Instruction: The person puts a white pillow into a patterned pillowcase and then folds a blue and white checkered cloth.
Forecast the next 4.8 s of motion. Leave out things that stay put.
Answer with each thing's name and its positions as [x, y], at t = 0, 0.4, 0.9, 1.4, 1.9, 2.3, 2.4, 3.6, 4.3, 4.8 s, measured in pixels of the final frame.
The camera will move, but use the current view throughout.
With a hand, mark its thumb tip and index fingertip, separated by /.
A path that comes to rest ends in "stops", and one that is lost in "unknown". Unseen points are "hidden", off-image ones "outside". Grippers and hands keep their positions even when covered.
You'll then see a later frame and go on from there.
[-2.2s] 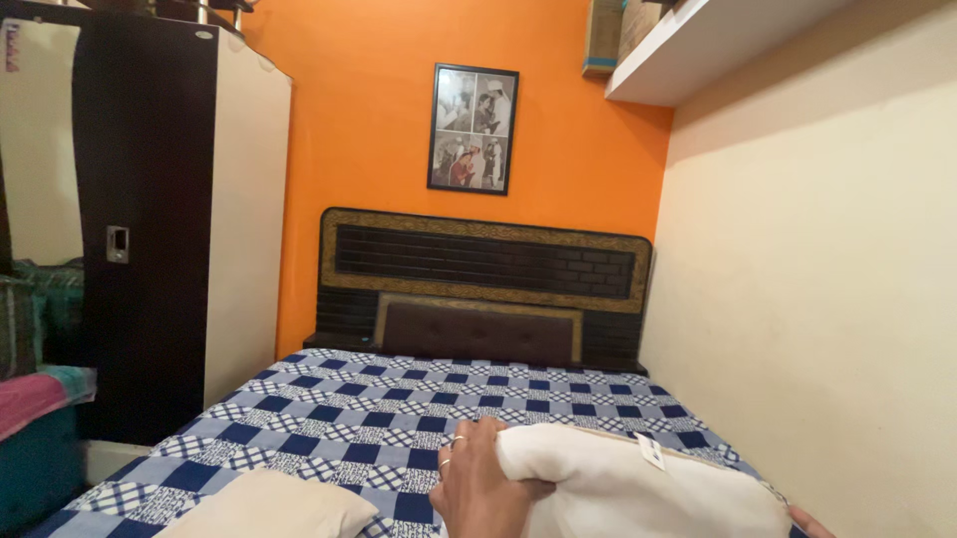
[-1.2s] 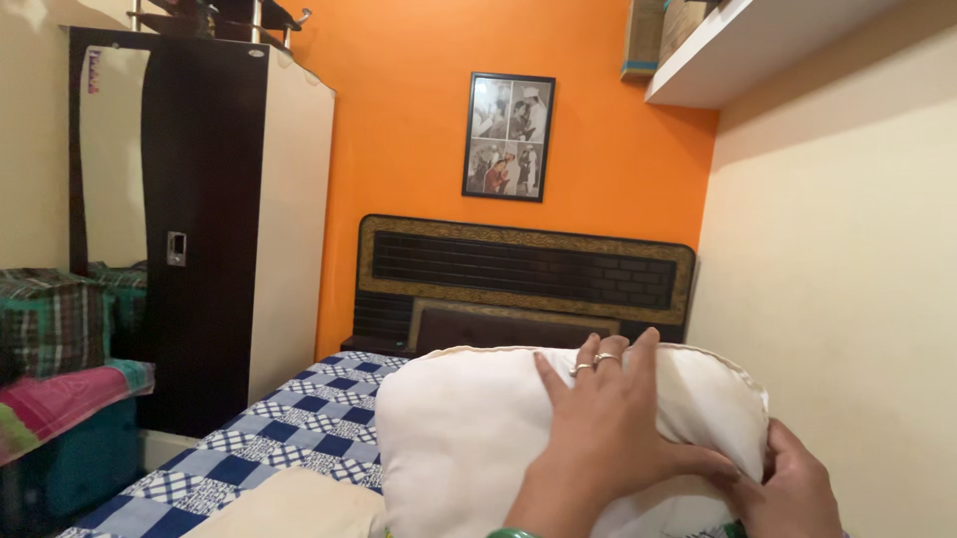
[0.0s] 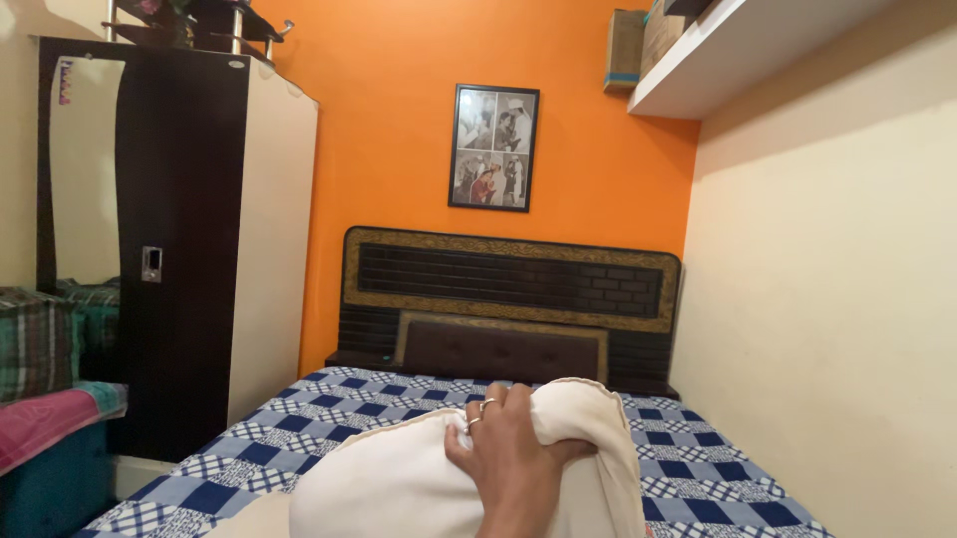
white pillow: [434, 478] [468, 445] [446, 507] [429, 471] [437, 453] outside outside outside hidden hidden
floral zigzag patterned pillowcase: outside outside outside outside outside outside outside outside outside [693, 494]
left hand: [590, 449]/[540, 403] [648, 466]/[649, 461] [580, 496]/[583, 503] [557, 430]/[580, 428] [525, 424]/[544, 402] outside outside outside [743, 505]/[721, 512] [689, 402]/[666, 405]
right hand: [601, 535]/[615, 480] outside/[615, 486] outside/[606, 530] outside/[630, 527] [654, 509]/[658, 484] outside outside outside outside/[752, 502] outside/[700, 501]

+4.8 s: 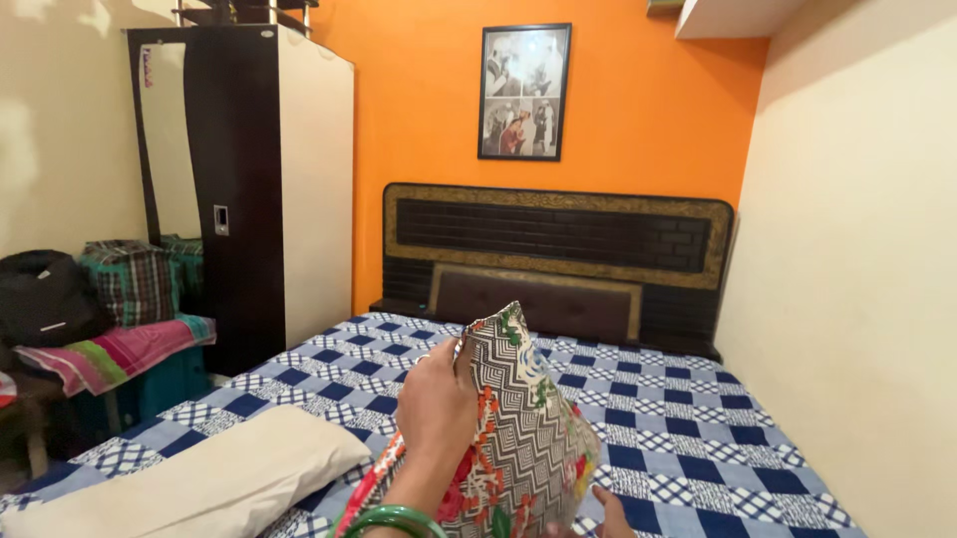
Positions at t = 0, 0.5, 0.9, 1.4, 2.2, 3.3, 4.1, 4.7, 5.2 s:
floral zigzag patterned pillowcase: [508, 441] [558, 474] [570, 508] [549, 506] [583, 523] outside outside outside outside
left hand: [464, 346]/[459, 349] [540, 415]/[539, 416] [560, 523]/[566, 510] [528, 465]/[521, 440] [569, 434]/[554, 438] outside/[444, 536] outside outside [522, 528]/[504, 496]
right hand: [538, 494]/[572, 455] [607, 398]/[582, 427] [592, 476]/[585, 479] [567, 481]/[593, 482] [617, 525]/[612, 473] outside outside outside [536, 514]/[558, 523]

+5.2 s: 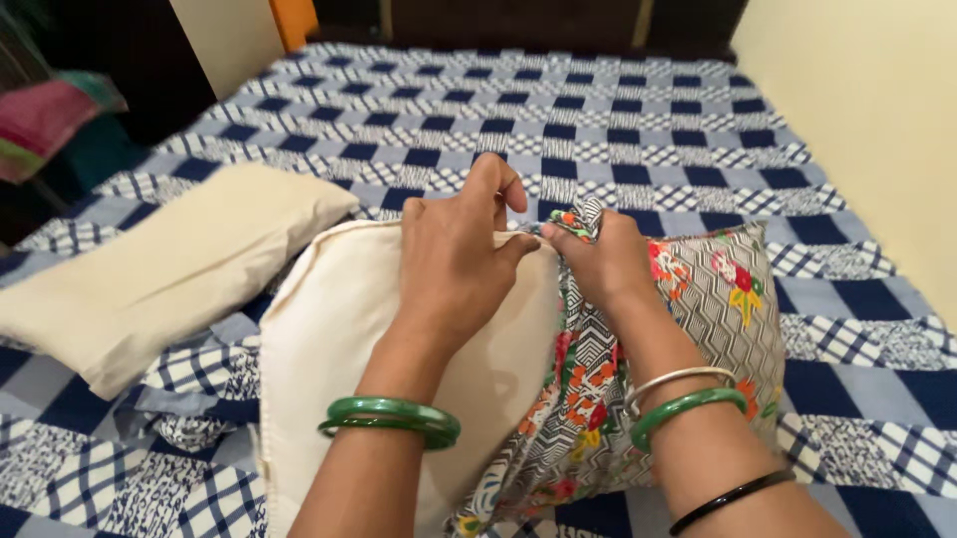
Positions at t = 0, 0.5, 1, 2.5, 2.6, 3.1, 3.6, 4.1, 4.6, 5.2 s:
white pillow: [434, 374] [406, 363] [324, 308] [236, 225] [225, 237] [313, 262] [368, 215] [309, 228] [460, 213] [392, 217]
floral zigzag patterned pillowcase: [650, 359] [673, 357] [637, 377] [625, 328] [643, 310] [625, 315] [764, 170] [754, 142] outside outside
left hand: [537, 241]/[510, 203] [531, 179]/[485, 130] [447, 79]/[354, 13] [408, 150]/[410, 146] [386, 148]/[396, 140] [305, 147]/[324, 136] [301, 125]/[322, 94] [507, 218]/[467, 87] [501, 148]/[473, 126] [427, 69]/[425, 49]
right hand: [544, 231]/[569, 239] [600, 227]/[638, 226] [594, 254]/[571, 236] [578, 164]/[616, 188] [585, 162]/[628, 183] [620, 170]/[658, 183] [570, 24]/outside [515, 77]/[531, 52] [464, 84]/outside [461, 177]/[520, 109]

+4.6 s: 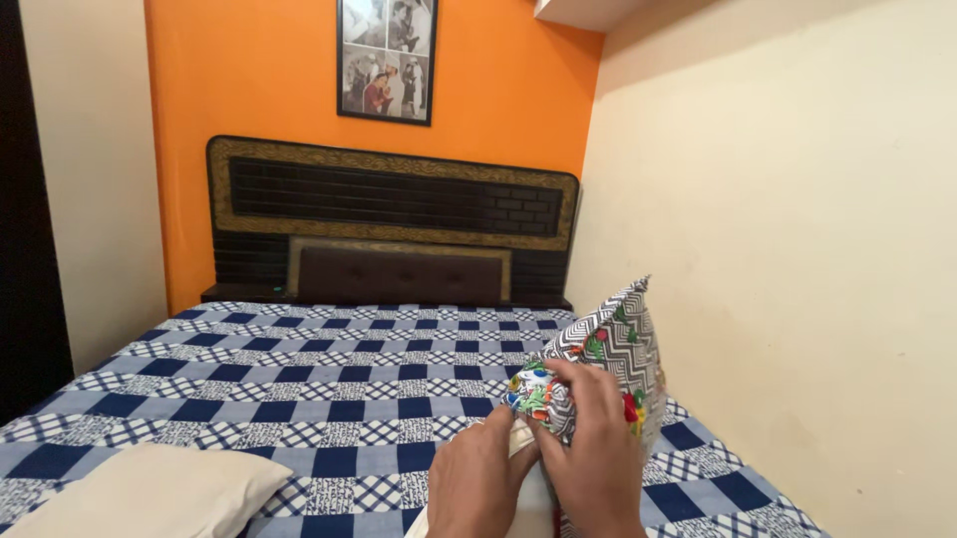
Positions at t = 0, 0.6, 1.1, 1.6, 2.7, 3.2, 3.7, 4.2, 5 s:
white pillow: [531, 501] [480, 513] [482, 501] [435, 520] [467, 536] outside outside outside outside
floral zigzag patterned pillowcase: [606, 366] [562, 366] [551, 354] [568, 342] [435, 342] [478, 362] [520, 389] [615, 461] [620, 472]
left hand: [537, 444]/[509, 428] [501, 408]/[488, 390] [486, 395]/[485, 393] [446, 391]/[458, 388] [402, 404]/[346, 435] [508, 504]/[424, 407] [447, 510]/[447, 420] [397, 477]/[424, 449] [515, 495]/[499, 419]
right hand: [530, 417]/[553, 364] [521, 471]/[557, 425] [534, 495]/[555, 458] [574, 477]/[584, 463] [546, 441]/[542, 442] [496, 425]/[497, 435] [503, 439]/[503, 443] [547, 419]/[553, 428] [513, 415]/[516, 424]

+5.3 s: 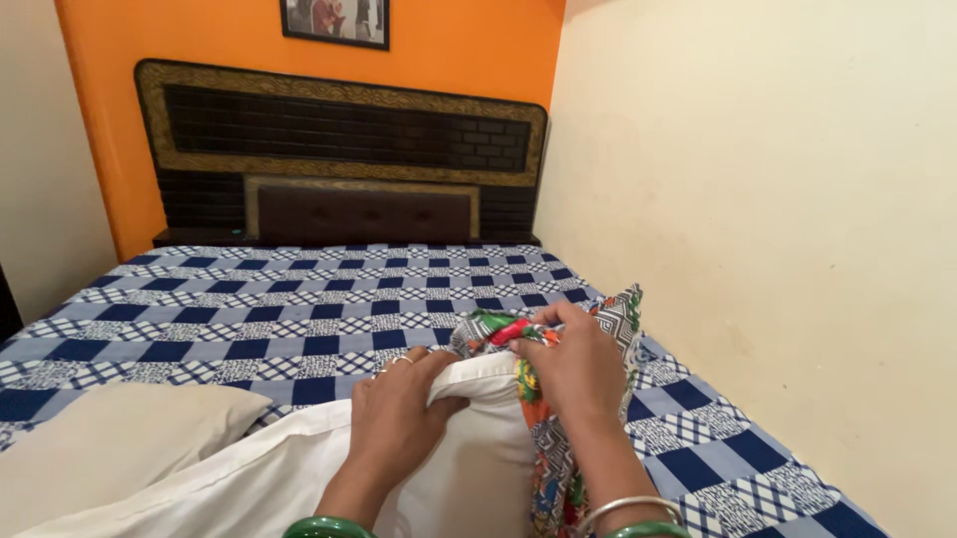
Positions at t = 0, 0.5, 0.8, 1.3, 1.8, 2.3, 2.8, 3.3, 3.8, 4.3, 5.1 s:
white pillow: [299, 471] [301, 474] [332, 464] [338, 457] [298, 477] [282, 472] [372, 416] [553, 357] [532, 378] [518, 363] [491, 359]
floral zigzag patterned pillowcase: [576, 381] [567, 411] [571, 391] [549, 383] [539, 382] [501, 380] [537, 323] [604, 235] [615, 304] [598, 310] [535, 312]
left hand: [463, 402]/[458, 361] [450, 412]/[442, 379] [504, 412]/[483, 368] [534, 440]/[499, 395] [482, 425]/[460, 401] [452, 415]/[439, 398] [532, 363]/[487, 297] [550, 262]/[498, 232] [537, 320]/[477, 291] [543, 306]/[520, 247] [460, 297]/[449, 281]
right hand: [514, 346]/[542, 331] [534, 346]/[564, 340] [517, 348]/[526, 333] [539, 356]/[537, 335] [553, 346]/[553, 329] [517, 363]/[513, 343] [535, 285]/[530, 256] [538, 219]/[548, 200] [533, 252]/[542, 247] [541, 254]/[536, 249] [508, 348]/[522, 314]

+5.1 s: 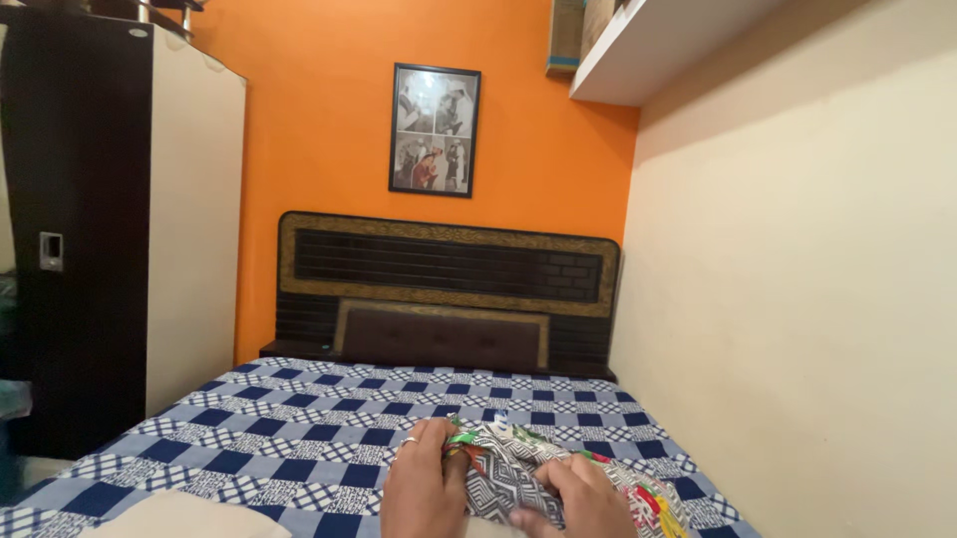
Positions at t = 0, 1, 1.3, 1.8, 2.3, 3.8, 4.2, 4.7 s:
white pillow: [490, 531] outside outside outside outside outside outside outside
floral zigzag patterned pillowcase: [546, 478] [532, 500] [530, 495] [539, 472] [535, 499] outside outside outside
left hand: [461, 453]/[452, 434] [439, 432]/[433, 450] [442, 446]/[434, 438] [462, 483]/[438, 462] [494, 457]/[455, 455] outside/[529, 471] [491, 505]/[498, 499] [517, 518]/[509, 492]
right hand: [515, 517]/[538, 476] [470, 516]/[504, 458] [461, 513]/[492, 448] [497, 475]/[516, 466] [496, 489]/[519, 481] [550, 537]/[547, 520] [548, 523]/[542, 519] outside/[525, 533]

